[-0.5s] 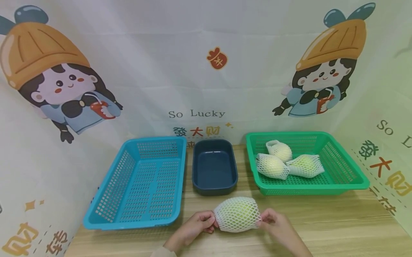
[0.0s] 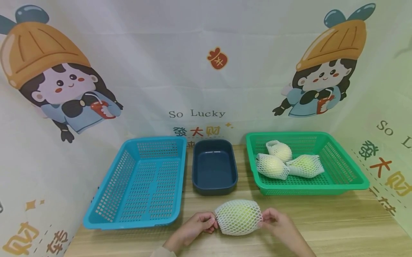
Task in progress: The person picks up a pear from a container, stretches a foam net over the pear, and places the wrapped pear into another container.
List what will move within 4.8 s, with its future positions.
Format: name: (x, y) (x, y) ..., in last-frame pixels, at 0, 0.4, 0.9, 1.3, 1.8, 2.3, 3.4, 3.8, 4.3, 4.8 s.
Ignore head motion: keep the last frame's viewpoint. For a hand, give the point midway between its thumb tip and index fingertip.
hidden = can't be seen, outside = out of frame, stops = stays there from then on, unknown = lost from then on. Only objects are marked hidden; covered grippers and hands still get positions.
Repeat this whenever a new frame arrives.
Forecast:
green pear in white foam net: (239, 218) (239, 220) (241, 224) (242, 225) (241, 222) (240, 219) (237, 217) (237, 218) (242, 217) (249, 207)
left hand: (212, 217) (212, 218) (213, 220) (213, 219) (213, 217) (213, 212) (212, 184) stops
right hand: (251, 213) (253, 205) (248, 205) (251, 205) (252, 205) (236, 209) (232, 214) (233, 213) (238, 213) (247, 204)

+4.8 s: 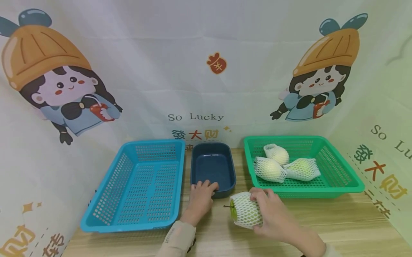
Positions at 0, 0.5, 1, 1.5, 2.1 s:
green pear in white foam net: (247, 210) (261, 186) (271, 169) (279, 160) (288, 156)
right hand: (245, 207) (257, 185) (265, 168) (272, 161) (278, 152)

